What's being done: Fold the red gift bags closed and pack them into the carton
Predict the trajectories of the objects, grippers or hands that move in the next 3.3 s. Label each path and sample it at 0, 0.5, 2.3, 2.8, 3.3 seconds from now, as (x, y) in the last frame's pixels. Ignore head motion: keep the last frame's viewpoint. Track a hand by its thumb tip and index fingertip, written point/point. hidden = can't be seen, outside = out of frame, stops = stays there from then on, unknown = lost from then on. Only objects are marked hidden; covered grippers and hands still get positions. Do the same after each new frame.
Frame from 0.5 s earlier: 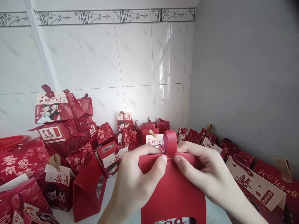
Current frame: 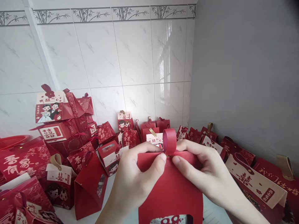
plain red gift bag with window and red loop: (171, 190) (170, 154) (179, 149) (165, 146) (168, 148)
left hand: (165, 152)/(166, 163) (152, 136)/(149, 128) (150, 146)/(144, 121) (145, 137)/(151, 128) (139, 156)/(136, 119)
right hand: (173, 156)/(172, 166) (183, 126)/(181, 132) (187, 122)/(181, 129) unknown

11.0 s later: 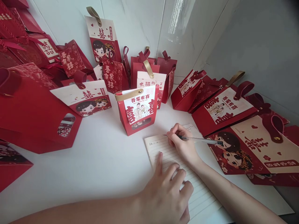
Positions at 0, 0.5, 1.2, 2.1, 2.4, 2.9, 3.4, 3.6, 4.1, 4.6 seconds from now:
black pen: (194, 139) (194, 139) (193, 137) (185, 136) (186, 136) (186, 136) (188, 134) (187, 134) (187, 134) (197, 138)
right hand: (167, 132)/(174, 138) (167, 133)/(174, 138) (168, 128)/(175, 137) (164, 135)/(173, 142) (165, 135)/(173, 142) (165, 135)/(174, 142) (167, 133)/(175, 140) (167, 135)/(176, 141) (168, 134)/(176, 141) (172, 125)/(176, 130)

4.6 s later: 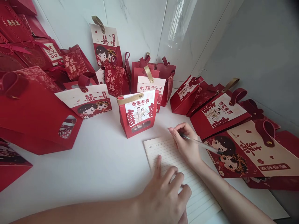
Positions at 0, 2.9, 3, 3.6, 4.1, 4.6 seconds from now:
red gift bag with white flap and gold loop: (138, 114) (138, 114) (138, 114) (137, 122) (139, 132) (130, 154)
black pen: (195, 141) (172, 146) stops
left hand: (187, 204)/(182, 191) (185, 215)/(180, 213) (184, 209)/(178, 207) (114, 116)/(109, 109) (132, 164)/(141, 131) (137, 142)/(129, 134)

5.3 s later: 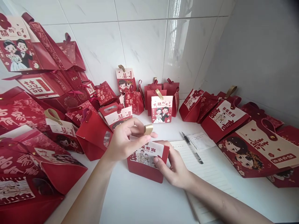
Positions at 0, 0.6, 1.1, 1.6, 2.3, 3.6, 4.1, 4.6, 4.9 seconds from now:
red gift bag with white flap and gold loop: (149, 160) (153, 160) (159, 160) (162, 162) (161, 161) (163, 163) stops
left hand: (151, 135)/(147, 134) (155, 134)/(154, 134) (155, 143)/(169, 132) (159, 148)/(172, 126) (159, 145)/(171, 126) (161, 146)/(161, 129) (162, 147)/(156, 131) (163, 147)/(163, 149) (162, 147)/(162, 149)
right hand: (157, 158)/(154, 151) (161, 152)/(161, 151) (169, 148)/(170, 139) (167, 145)/(170, 144) (169, 143)/(169, 145) (168, 147)/(165, 147) (169, 144)/(172, 152) (170, 146)/(169, 146) (170, 146)/(169, 148)

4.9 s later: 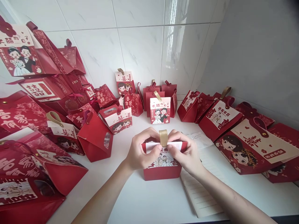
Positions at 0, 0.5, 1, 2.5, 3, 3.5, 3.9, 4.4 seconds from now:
red gift bag with white flap and gold loop: (163, 161) (163, 161) (163, 161) (162, 161) (163, 161) (169, 142) (170, 125) (165, 131)
left hand: (161, 146)/(161, 147) (161, 146)/(160, 147) (161, 145)/(160, 148) (162, 145)/(159, 147) (162, 145)/(160, 146) (157, 139)/(154, 119) (165, 144)/(149, 117) (148, 128)/(143, 118)
right hand: (168, 145)/(167, 146) (168, 144)/(167, 148) (168, 143)/(168, 148) (168, 144)/(167, 148) (167, 144)/(169, 149) (185, 123)/(184, 124) (192, 115)/(190, 113) (169, 128)/(167, 128)

